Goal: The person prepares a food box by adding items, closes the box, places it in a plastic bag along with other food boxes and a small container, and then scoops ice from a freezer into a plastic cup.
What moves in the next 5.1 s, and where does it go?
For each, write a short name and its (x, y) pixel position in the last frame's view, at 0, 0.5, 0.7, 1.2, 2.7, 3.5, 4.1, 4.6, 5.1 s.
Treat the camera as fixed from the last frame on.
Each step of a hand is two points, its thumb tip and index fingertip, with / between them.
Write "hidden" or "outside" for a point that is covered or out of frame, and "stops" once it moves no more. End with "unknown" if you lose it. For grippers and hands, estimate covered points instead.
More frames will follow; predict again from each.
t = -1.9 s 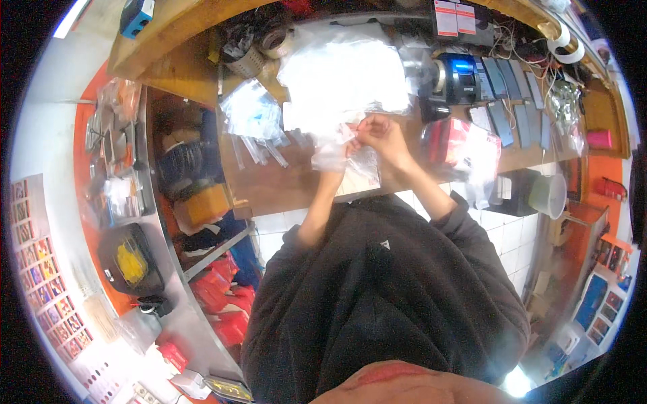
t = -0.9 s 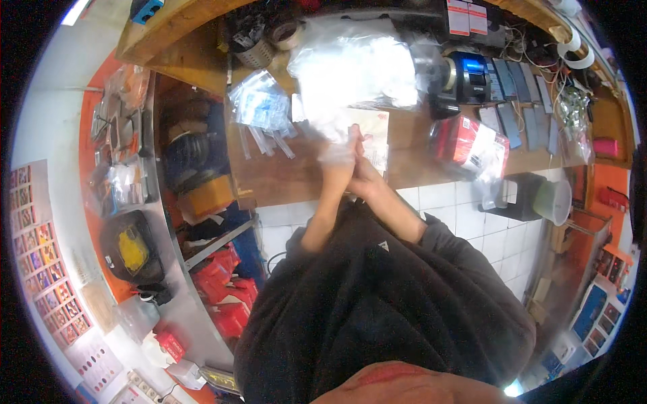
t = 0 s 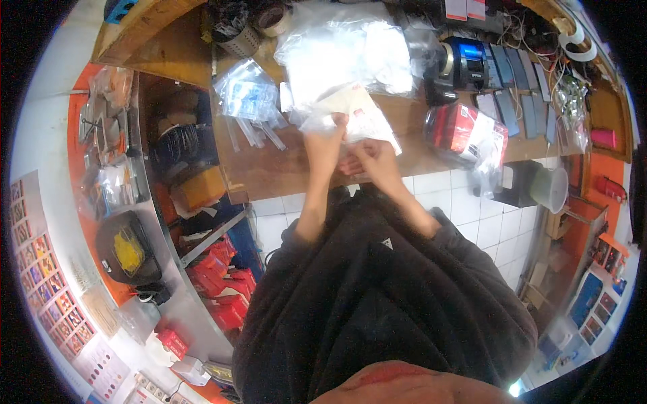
red food box in clear plastic bag: (468, 134) (468, 134) (468, 134) (468, 134) (468, 134) (472, 136) (496, 128) stops
white printed paper receipt: (572, 32) (572, 32) (572, 32) (572, 32) (572, 32) (572, 32) (572, 32) (572, 32) (560, 41)
left hand: (346, 119)/(343, 119) (346, 127)/(344, 126) (345, 123)/(343, 123) (348, 123)/(344, 121) (350, 130)/(344, 134) (389, 151)/(377, 124) (465, 141)/(451, 123) (442, 98)/(421, 79) (430, 95)/(402, 78)
right hand: (356, 144)/(350, 151) (363, 125)/(363, 123) (362, 129)/(361, 127) (363, 132)/(363, 131) (362, 124)/(363, 119) (471, 162)/(483, 133) (487, 128)/(495, 125) (549, 58)/(545, 54) (577, 44)/(585, 39)

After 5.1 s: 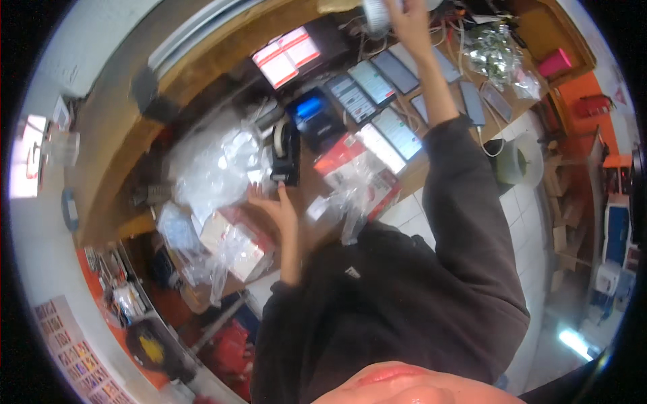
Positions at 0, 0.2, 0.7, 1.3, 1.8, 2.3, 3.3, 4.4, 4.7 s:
white printed paper receipt: (377, 15) (311, 96) (280, 188) (267, 19) (248, 25) (252, 30) stops
white printed paper receipt: outside outside outside outside outside outside (294, 200) (262, 261) (266, 251)
left hand: (281, 183)/(250, 183) (274, 180)/(261, 165) (277, 197)/(278, 189) (291, 196)/(296, 183) (292, 198)/(297, 187) (280, 202)/(287, 193) (293, 189)/(295, 186) (249, 270)/(255, 272) (252, 271)/(260, 275)
right hand: outside (327, 114)/(321, 103) (284, 182)/(291, 152) (279, 19)/outside (264, 20)/outside outside (289, 163)/(290, 168) (266, 249)/(256, 239) (270, 232)/(268, 218)

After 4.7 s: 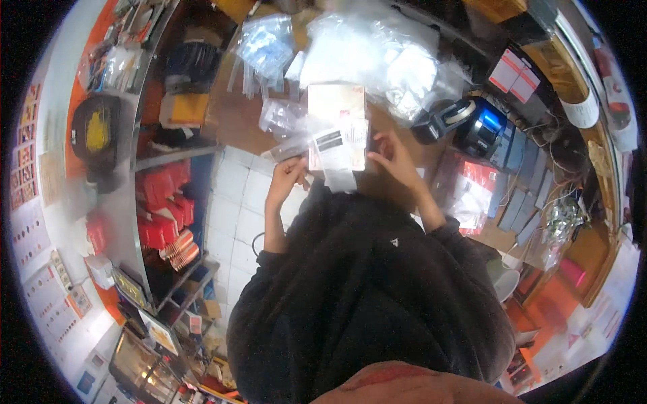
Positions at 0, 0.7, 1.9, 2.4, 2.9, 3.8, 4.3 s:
cream food box in clear plastic bag: (337, 127) outside hidden hidden hidden hidden hidden
white printed paper receipt: (335, 157) (600, 67) hidden hidden hidden hidden hidden
left hand: (303, 160)/(304, 169) outside (477, 328)/(482, 317) (470, 366)/(475, 361) (431, 401)/(427, 399) outside outside

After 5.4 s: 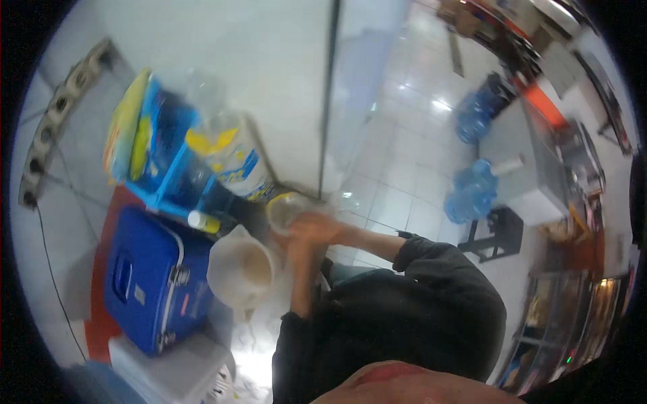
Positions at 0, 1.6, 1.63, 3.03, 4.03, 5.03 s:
clear plastic cup: (289, 215) (512, 103) (521, 100) (559, 123) (560, 126) (557, 153)
sliding glass freezer lid: hidden (558, 111) (558, 111) (558, 111) (536, 139) (559, 175)
left hand: (313, 241)/(306, 238) (476, 114)/(472, 112) (485, 111)/(481, 108) (546, 119)/(545, 119) (546, 121)/(543, 119) (561, 148)/(557, 152)
right hand: (302, 236)/(290, 231) (512, 160)/(512, 158) (515, 164)/(515, 162) (556, 203)/(554, 212) (555, 208)/(554, 218) (537, 136)/(536, 136)

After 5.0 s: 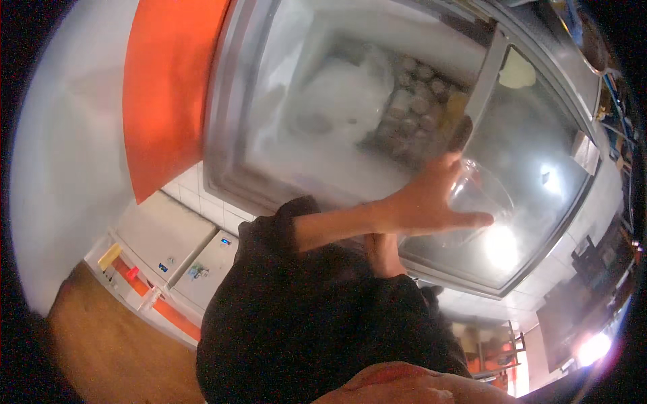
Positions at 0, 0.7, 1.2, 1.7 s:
clear plastic cup: (477, 202) (296, 95) (296, 110) (281, 117)
plastic bag of ice: (339, 99) (345, 83) (338, 85) (334, 99)
left hand: (479, 224)/(471, 182) (298, 120)/(292, 75) (293, 130)/(287, 85) (284, 124)/(280, 100)
right hand: (367, 218)/(365, 210) (345, 134)/(349, 132) (372, 65)/(373, 58) (361, 72)/(366, 64)

